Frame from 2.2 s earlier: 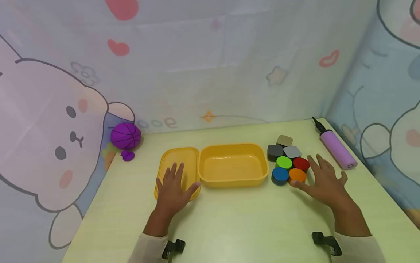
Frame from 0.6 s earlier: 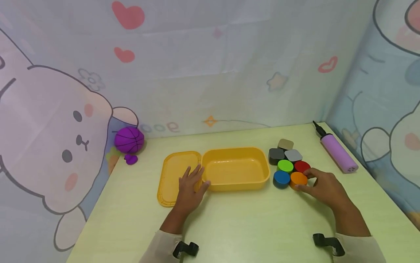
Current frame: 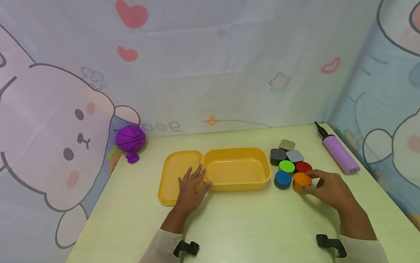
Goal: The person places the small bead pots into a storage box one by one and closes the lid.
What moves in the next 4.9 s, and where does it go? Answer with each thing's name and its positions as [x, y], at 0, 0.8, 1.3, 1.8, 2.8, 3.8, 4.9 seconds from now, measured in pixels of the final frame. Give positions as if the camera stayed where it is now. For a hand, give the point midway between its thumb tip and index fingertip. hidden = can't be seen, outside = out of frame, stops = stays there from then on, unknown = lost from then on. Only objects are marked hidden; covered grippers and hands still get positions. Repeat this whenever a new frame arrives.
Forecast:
orange round bead pot: [302, 182] [292, 167] [270, 158] [249, 153] [224, 158] [216, 164] [213, 165]
right hand: [296, 178] [288, 166] [267, 157] [246, 151] [222, 158] [216, 162] [221, 160]

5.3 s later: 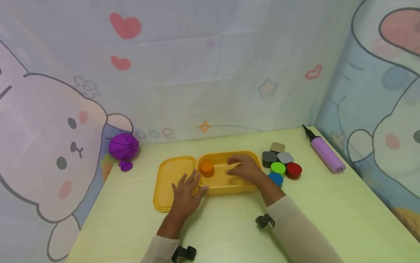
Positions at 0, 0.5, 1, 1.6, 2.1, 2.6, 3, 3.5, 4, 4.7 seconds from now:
blue round bead pot: [276, 180] [276, 180] [276, 180] [276, 180] [276, 180] [276, 180] [274, 181] [274, 182] [275, 173] [268, 166]
right hand: [225, 164] [236, 165] [256, 165] [272, 167] [275, 172] [271, 178] [271, 178] [270, 176] [274, 170] [267, 163]

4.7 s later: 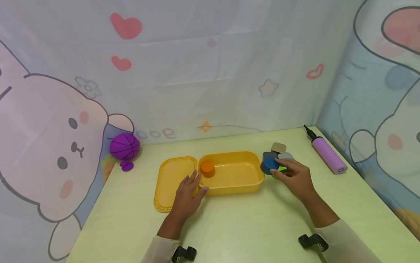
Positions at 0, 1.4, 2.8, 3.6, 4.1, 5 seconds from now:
blue round bead pot: [269, 166] [226, 167] [211, 179] [207, 180] stops
right hand: [268, 164] [226, 164] [213, 176] [214, 176] [221, 163] [260, 161]

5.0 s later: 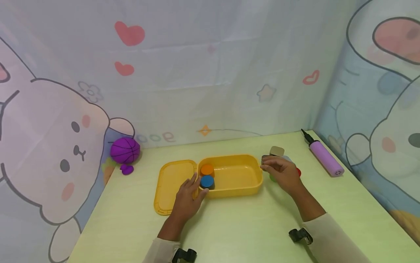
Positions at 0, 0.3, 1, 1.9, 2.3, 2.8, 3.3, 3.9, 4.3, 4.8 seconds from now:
red round bead pot: [298, 172] [298, 172] [298, 172] [293, 173] [293, 174] [295, 171] [295, 167] [291, 166] [283, 161] [261, 160]
right hand: [259, 164] [270, 163] [282, 165] [282, 170] [282, 171] [283, 167] [285, 163] [282, 163] [275, 159] [256, 159]

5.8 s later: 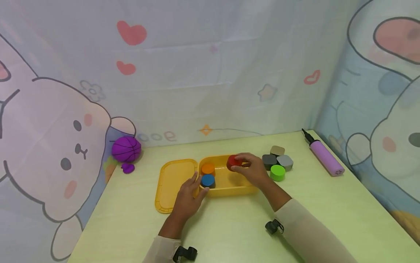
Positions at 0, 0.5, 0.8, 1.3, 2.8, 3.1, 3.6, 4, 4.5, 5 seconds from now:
red round bead pot: [234, 163] [228, 165] [227, 164] [223, 168] stops
right hand: [231, 160] [225, 162] [224, 162] [221, 166] [224, 164] [230, 162] [246, 160] [258, 160] [271, 161] [279, 163]

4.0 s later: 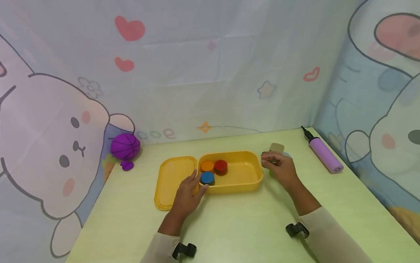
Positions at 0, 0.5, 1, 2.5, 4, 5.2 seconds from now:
green round bead pot: [278, 170] [278, 170] [278, 170] [277, 170] [275, 166] [253, 158]
right hand: [257, 158] [271, 158] [278, 160] [273, 168] [274, 165] [252, 159]

